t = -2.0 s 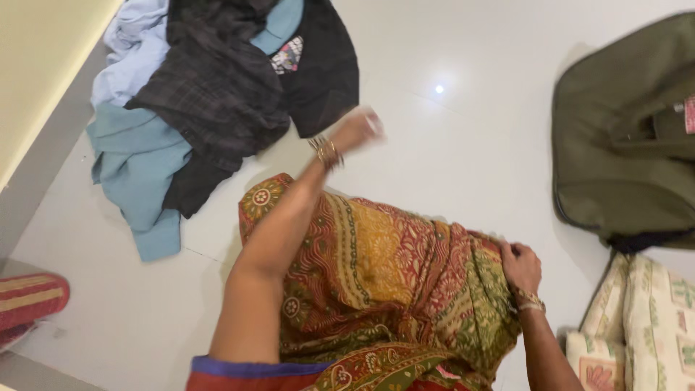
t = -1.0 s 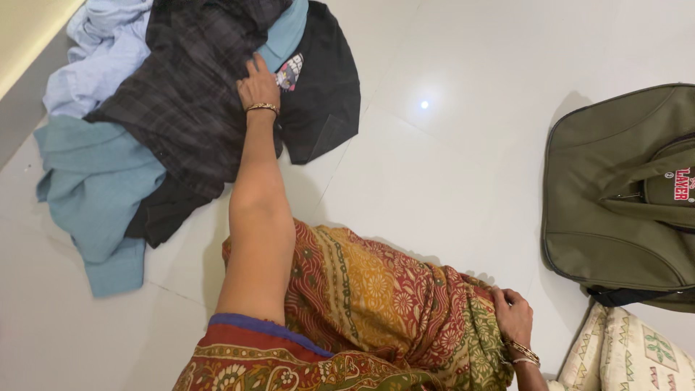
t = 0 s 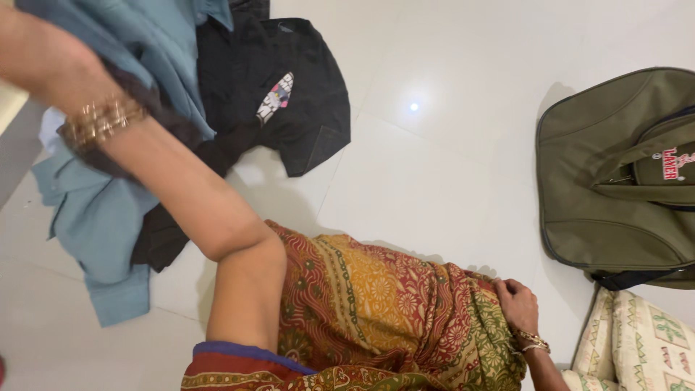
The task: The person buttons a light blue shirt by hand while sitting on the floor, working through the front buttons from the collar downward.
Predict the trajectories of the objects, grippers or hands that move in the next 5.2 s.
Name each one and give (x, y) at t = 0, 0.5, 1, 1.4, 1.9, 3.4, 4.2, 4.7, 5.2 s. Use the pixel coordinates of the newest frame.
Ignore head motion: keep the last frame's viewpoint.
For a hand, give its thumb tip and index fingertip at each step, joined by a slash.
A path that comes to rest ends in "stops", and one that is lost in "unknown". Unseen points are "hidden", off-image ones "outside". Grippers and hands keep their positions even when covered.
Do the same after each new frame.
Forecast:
light blue button-up shirt: (136, 109) (145, 205) (304, 227) (333, 230) (354, 254) outside (553, 361) (640, 362) (519, 333)
dark plaid shirt: (136, 114) (14, 192) (96, 153) stops
left hand: outside (334, 69)/(321, 20) (523, 338)/(526, 323) (517, 362)/(528, 357) (488, 338)/(496, 329) (474, 349)/(455, 291) (480, 300)/(491, 263) (474, 190)/(464, 119) (658, 258)/(657, 212)
right hand: (498, 279)/(500, 285) (495, 280)/(499, 285) (495, 288)/(504, 267) (527, 346)/(526, 344) (488, 293)/(484, 293) outside (514, 330)/(540, 308) outside (539, 338)/(548, 321)

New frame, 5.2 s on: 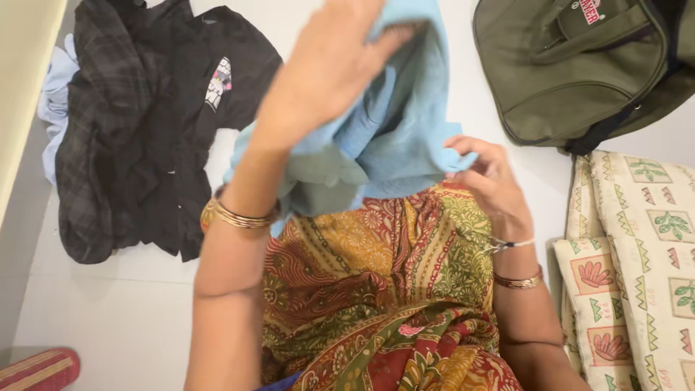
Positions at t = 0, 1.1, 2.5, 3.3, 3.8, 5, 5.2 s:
light blue button-up shirt: (364, 136) (367, 146) (331, 129) (339, 124) (338, 125) (340, 119) (341, 119)
left hand: (403, 27)/outside (346, 138)/(341, 142) (358, 123)/(367, 109) (388, 137)/(373, 120) (375, 140)/(374, 135) (377, 129)/(375, 133) (379, 130)/(375, 132)
right hand: (448, 176)/(452, 160) (468, 134)/(462, 129) (391, 141)/(388, 143) (396, 138)/(394, 126) (392, 136)/(391, 124) (383, 135)/(384, 126) (386, 134)/(387, 125)

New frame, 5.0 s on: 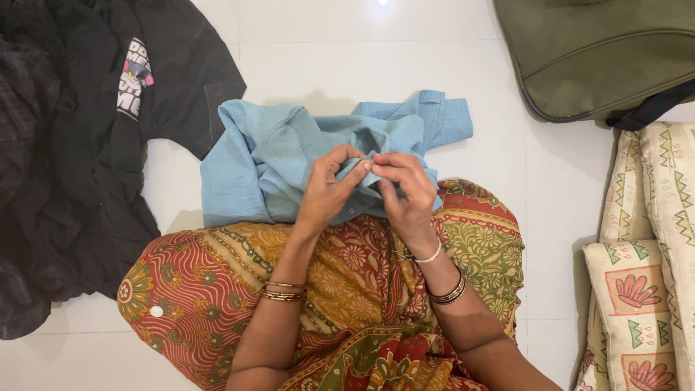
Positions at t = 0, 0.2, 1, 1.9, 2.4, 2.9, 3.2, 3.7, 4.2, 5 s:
left hand: (369, 165)/(367, 166) (372, 167)/(367, 168) (373, 174)/(368, 171) (376, 177)/(371, 169) (379, 175)/(370, 166) (360, 147)/(355, 138) (353, 139)/(346, 128) (351, 140)/(347, 144) (367, 165)/(350, 143) (376, 173)/(375, 167)
right hand: (378, 174)/(377, 167) (382, 172)/(382, 162) (381, 174)/(383, 164) (386, 166)/(412, 139) (384, 167)/(409, 137) (383, 158)/(409, 144) (366, 169)/(378, 153) (379, 162)/(378, 151) (389, 149)/(388, 154) (390, 153)/(394, 153)

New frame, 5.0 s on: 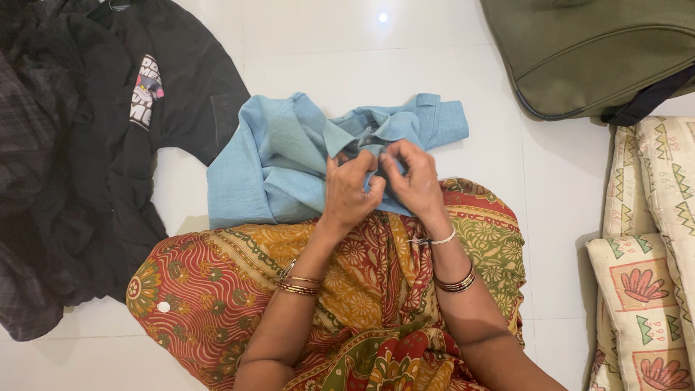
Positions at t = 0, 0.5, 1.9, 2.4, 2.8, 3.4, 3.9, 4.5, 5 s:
light blue button-up shirt: (320, 157) (319, 154) (313, 159) (310, 159) (310, 159) (317, 157) (317, 154) (309, 158) (305, 157)
left hand: (373, 174)/(372, 167) (376, 160)/(369, 164) (374, 164)/(374, 151) (380, 165)/(380, 153) (375, 161)/(374, 150) (378, 168)/(381, 133) (370, 168)/(379, 127) (366, 168)/(375, 127) (367, 159)/(368, 150)
right hand: (386, 155)/(390, 155) (382, 162)/(382, 164) (384, 160)/(378, 160) (389, 161)/(378, 153) (405, 149)/(395, 144) (393, 159)/(392, 161) (392, 162)/(389, 163) (377, 171)/(378, 162) (378, 158)/(379, 152)

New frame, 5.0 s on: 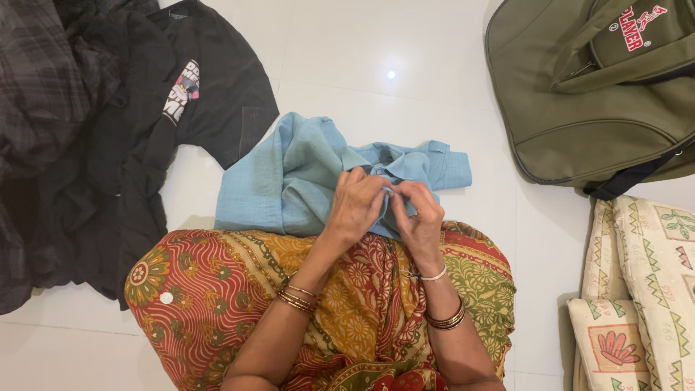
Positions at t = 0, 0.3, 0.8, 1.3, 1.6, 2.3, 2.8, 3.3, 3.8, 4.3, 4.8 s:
left hand: (383, 192)/(387, 184) (387, 193)/(388, 185) (381, 188)/(382, 179) (382, 187)/(382, 179) (383, 189)/(384, 179) (382, 188)/(388, 176) (381, 188)/(388, 176) (382, 189)/(390, 177) (386, 194)/(395, 189) (397, 222)/(400, 223) (392, 170)/(363, 154)
right hand: (393, 193)/(396, 188) (398, 191)/(401, 186) (388, 196)/(393, 191) (392, 188)/(395, 187) (397, 185)/(397, 183) (394, 187)/(395, 181) (394, 186)/(394, 181) (394, 186)/(395, 181) (412, 176)/(402, 178) (428, 162)/(433, 155) (409, 178)/(415, 156)

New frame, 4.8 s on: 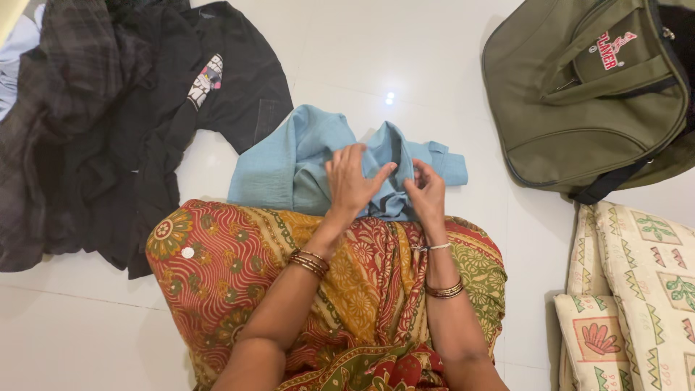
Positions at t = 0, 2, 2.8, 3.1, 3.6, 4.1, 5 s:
light blue button-up shirt: (337, 168) (431, 92) (418, 278) (393, 284) (378, 261) (378, 254) (377, 249)
right hand: (407, 180)/(413, 162) outside (676, 134)/(689, 143) (461, 186)/(475, 166) (386, 222)/(390, 220) (380, 210)/(391, 203) (388, 201)/(393, 199)

